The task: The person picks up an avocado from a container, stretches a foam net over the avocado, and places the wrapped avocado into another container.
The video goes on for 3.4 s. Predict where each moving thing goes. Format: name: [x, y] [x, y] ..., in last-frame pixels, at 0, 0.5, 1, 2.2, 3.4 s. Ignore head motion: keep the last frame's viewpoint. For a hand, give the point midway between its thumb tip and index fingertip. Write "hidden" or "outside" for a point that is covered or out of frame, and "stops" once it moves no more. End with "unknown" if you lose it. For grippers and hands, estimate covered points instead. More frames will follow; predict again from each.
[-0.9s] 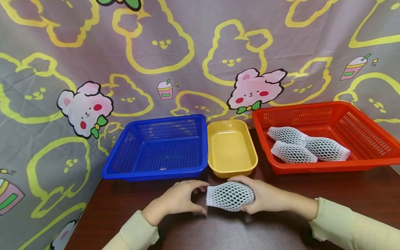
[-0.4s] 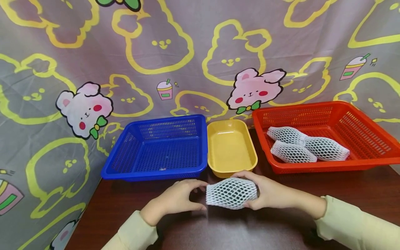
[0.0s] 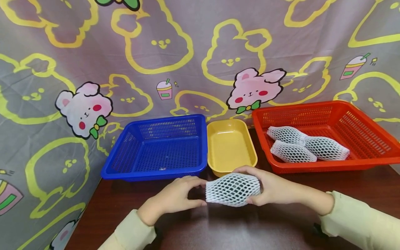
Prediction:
avocado wrapped in white foam net: [233, 190] [241, 186] [253, 187] [292, 144] [338, 125]
left hand: [207, 194] [207, 190] [205, 184] [175, 156] [167, 153]
right hand: [239, 187] [247, 184] [259, 186] [299, 144] [351, 126]

